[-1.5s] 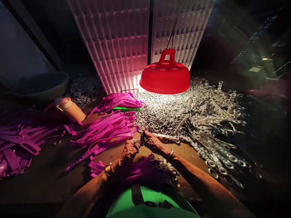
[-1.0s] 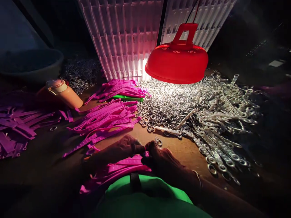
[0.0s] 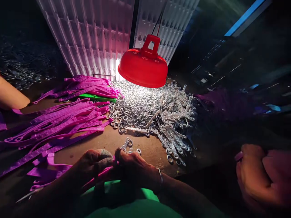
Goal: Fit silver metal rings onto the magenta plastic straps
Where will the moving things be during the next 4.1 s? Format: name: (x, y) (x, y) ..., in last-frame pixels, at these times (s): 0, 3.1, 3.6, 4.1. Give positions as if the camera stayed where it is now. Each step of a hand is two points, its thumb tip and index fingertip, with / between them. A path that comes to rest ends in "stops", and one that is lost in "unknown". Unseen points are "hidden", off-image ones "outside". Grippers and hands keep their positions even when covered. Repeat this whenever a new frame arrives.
right hand: (117, 170)/(117, 166) (124, 134)/(120, 132) (126, 133)/(120, 133) (126, 136)/(117, 132)

